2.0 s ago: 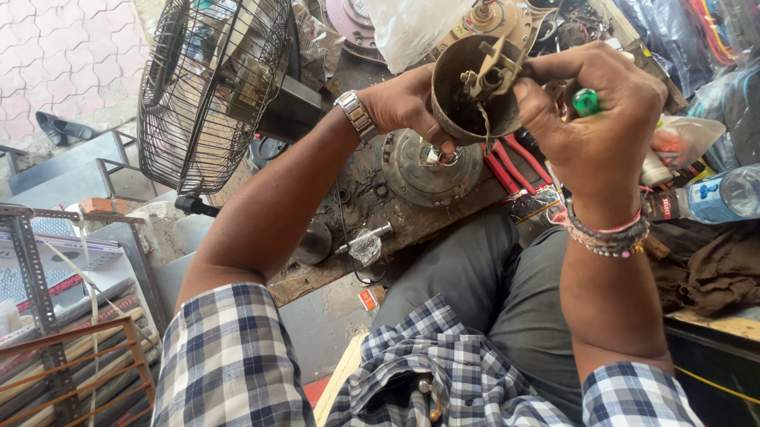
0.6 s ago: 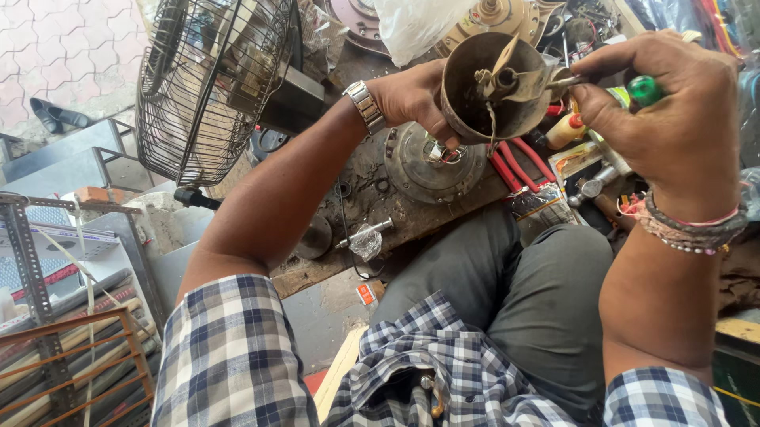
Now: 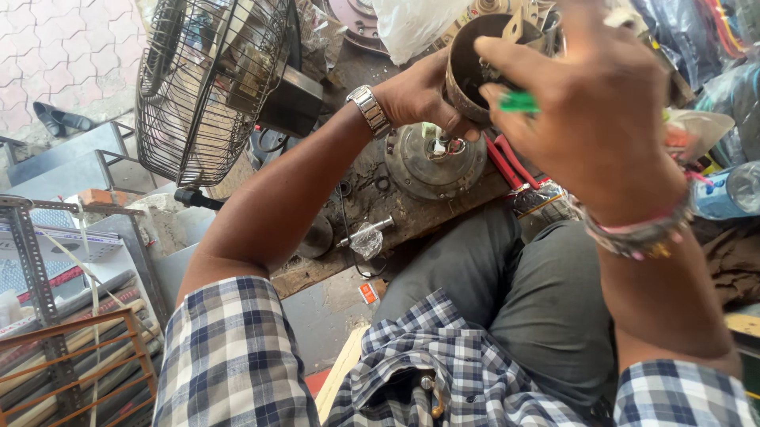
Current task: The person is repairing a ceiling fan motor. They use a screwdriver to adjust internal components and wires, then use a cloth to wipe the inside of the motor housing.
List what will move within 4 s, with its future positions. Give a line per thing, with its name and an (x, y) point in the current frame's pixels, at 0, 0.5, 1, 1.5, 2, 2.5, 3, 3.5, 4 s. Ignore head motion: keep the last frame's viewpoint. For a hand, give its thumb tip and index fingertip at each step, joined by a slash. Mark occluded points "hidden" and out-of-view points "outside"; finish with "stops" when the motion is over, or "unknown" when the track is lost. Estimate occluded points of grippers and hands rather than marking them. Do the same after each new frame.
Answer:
ceiling fan motor with downrod and canopy: (477, 81) (468, 86) (484, 75) (482, 78) (439, 126) (435, 127) (432, 108) (431, 104) (434, 102)
green-handled screwdriver: (518, 103) (488, 56) (597, 148) (456, 200) (374, 245) (393, 243) (384, 238) (557, 159) (514, 141)
silver socket wrench: (366, 231) (366, 231) (366, 231) (366, 231) (353, 231) (363, 231) (367, 227) (528, 134) (503, 123)
small crumpled clear plastic wrapper: (367, 242) (367, 242) (367, 242) (367, 242) (362, 240) (377, 309) hidden hidden hidden
left hand: (470, 137)/(503, 72) (477, 129)/(505, 54) (469, 116)/(482, 90) (478, 112)/(473, 76) (465, 87)/(461, 78) (456, 85)/(466, 80) (459, 77)/(447, 77) (455, 88)/(441, 71) (445, 93)/(441, 71)
right hand: (498, 99)/(495, 48) (494, 68)/(493, 47) (558, 108)/(565, 108) (430, 200)/(435, 189) (381, 236)/(360, 230) (393, 246)/(376, 230) (388, 238)/(393, 231) (533, 151)/(543, 147) (509, 144)/(514, 132)

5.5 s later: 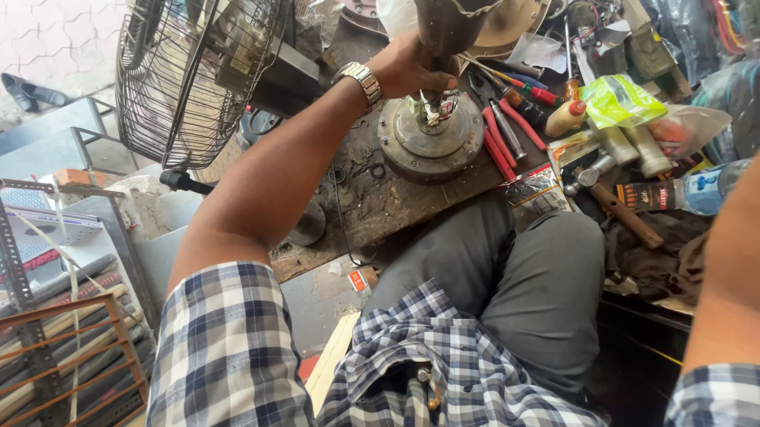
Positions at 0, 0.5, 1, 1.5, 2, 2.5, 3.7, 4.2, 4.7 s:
ceiling fan motor with downrod and canopy: (444, 47) (486, 53) (497, 80) (502, 71) (500, 65) (497, 55) (461, 65) (458, 59) (451, 52)
green-handled screwdriver: hidden hidden hidden (579, 8) (588, 43) (587, 69) (540, 98) (498, 190) (451, 200)
round beige capacitor on wire: hidden hidden hidden hidden hidden (467, 219) (476, 202) (469, 203) (413, 206)
left hand: (452, 84)/(452, 69) (463, 111)/(467, 94) (469, 125)/(475, 109) (471, 124)/(470, 115) (473, 119)/(471, 111) (464, 70)/(488, 39) (446, 25)/(448, 27) outside/(437, 11) outside/(424, 7)

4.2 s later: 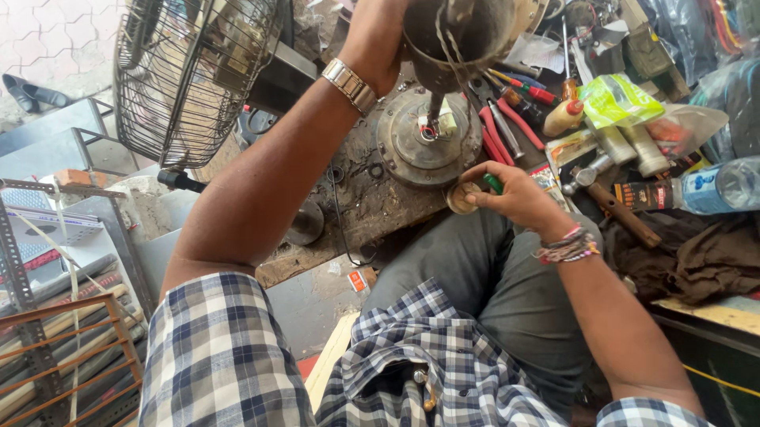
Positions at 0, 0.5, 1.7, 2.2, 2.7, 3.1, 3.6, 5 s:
ceiling fan motor with downrod and canopy: (449, 50) (443, 43) (463, 42) (470, 47) (464, 46) (460, 49) (441, 43) (343, 135)
green-handled screwdriver: (493, 183) (446, 194) hidden hidden hidden hidden hidden (510, 111)
round beige capacitor on wire: (464, 197) (408, 201) hidden hidden hidden hidden hidden (334, 99)
left hand: outside/(426, 1) outside (436, 1)/outside outside outside outside outside (390, 121)/(410, 106)
right hand: (468, 198)/(464, 177) (420, 200)/(428, 165) (571, 7)/outside unknown

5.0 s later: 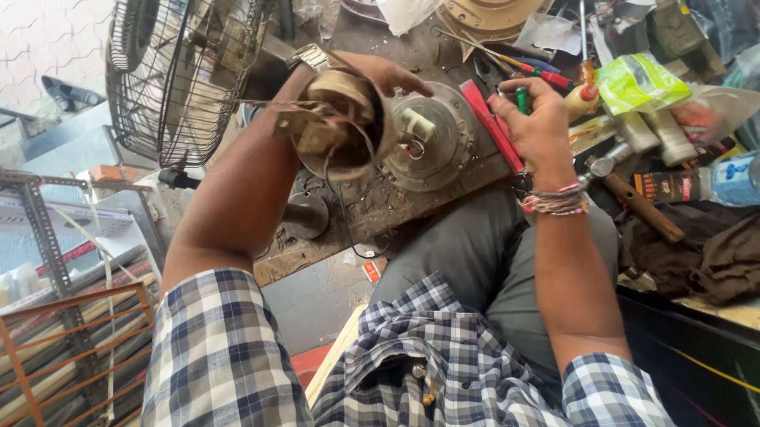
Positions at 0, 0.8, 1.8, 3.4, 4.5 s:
ceiling fan motor with downrod and canopy: (350, 128) (436, 173) (491, 93) (513, 83) (626, 40)
green-handled screwdriver: (522, 101) (555, 105) hidden hidden hidden
round beige capacitor on wire: (341, 93) (435, 216) (516, 119) (548, 102) hidden
white plastic bag: (406, 12) (406, 12) (406, 12) outside outside
left hand: (397, 114)/(418, 97) (442, 159)/(455, 153) (414, 54)/(413, 16) outside (438, 113)/(527, 0)
right hand: (493, 101)/(500, 90) (554, 108)/(570, 103) (436, 111)/(436, 98) (463, 90)/(459, 108) outside/(682, 16)

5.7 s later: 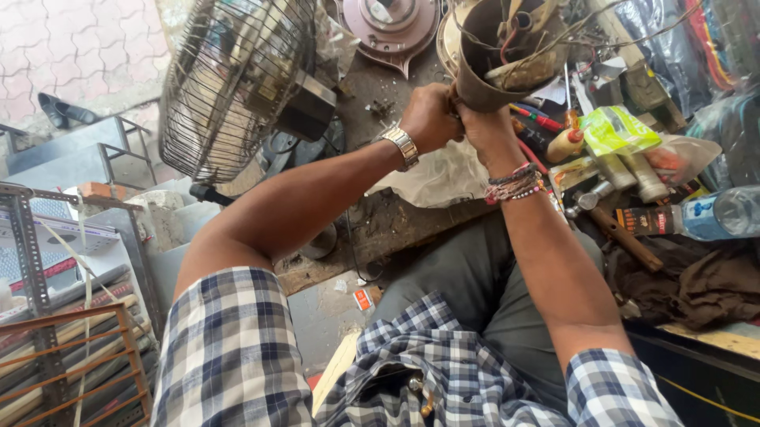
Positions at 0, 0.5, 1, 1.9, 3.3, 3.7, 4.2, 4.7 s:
ceiling fan motor with downrod and canopy: (499, 65) (469, 68) (481, 75) (495, 82) (499, 78) (495, 66) (499, 70) (504, 67)
round beige capacitor on wire: (522, 71) (487, 65) (493, 85) (512, 100) (508, 91) (514, 66) (518, 85) (531, 78)
white plastic bag: (437, 178) (441, 170) (442, 173) (416, 165) (437, 158) (427, 158) (429, 159) (439, 152)
left hand: (464, 118)/(462, 113) (469, 111)/(454, 115) (463, 117)/(464, 114) (445, 115)/(457, 71) (466, 123)/(467, 102) (455, 119)/(452, 66) (454, 117)/(460, 92) (456, 137)/(473, 82)
right hand: (451, 94)/(453, 90) (494, 148)/(501, 142) (496, 136)/(501, 135) (431, 139)/(440, 116) (473, 113)/(480, 111) (445, 128)/(459, 99) (446, 121)/(458, 98) (543, 329)/(507, 307)

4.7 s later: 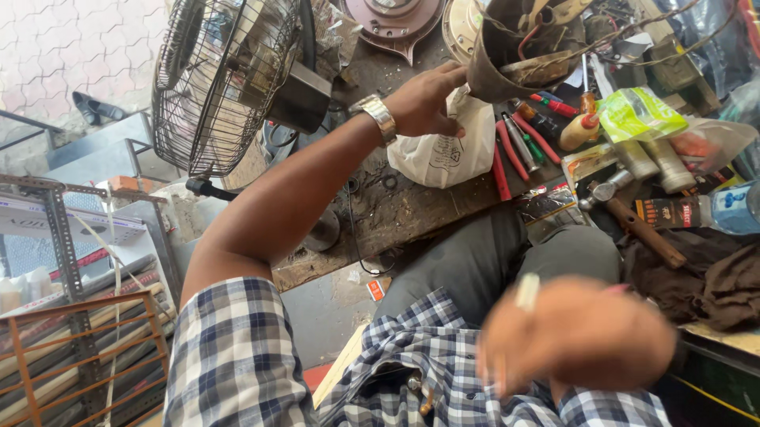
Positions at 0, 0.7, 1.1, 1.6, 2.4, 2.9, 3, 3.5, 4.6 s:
ceiling fan motor with downrod and canopy: (511, 57) (514, 63) (491, 112) (369, 146) (432, 161) (471, 146) (465, 157) (416, 165) (430, 168)
round beige capacitor on wire: (540, 68) (536, 77) (508, 142) (382, 173) (441, 201) (480, 186) (474, 198) (424, 200) (442, 206)
white plastic bag: (443, 148) (448, 137) (429, 139) (445, 142) (467, 121) (413, 152) (408, 158) (475, 125) (463, 114)
left hand: (461, 133)/(479, 73) (426, 110)/(459, 67) (403, 102)/(418, 46) (397, 128)/(426, 100) (439, 118)/(437, 110) (457, 118)/(455, 111) (462, 129)/(460, 115) (448, 137)/(464, 132) (442, 143)/(441, 131)
right hand: (538, 342)/(501, 318) (525, 381)/(546, 379) (517, 376)/(546, 376) (533, 372)/(553, 375) (506, 316)/(513, 309) (486, 156)/(495, 124) (480, 150)/(482, 122) (465, 139)/(468, 120) (461, 140)/(454, 127)

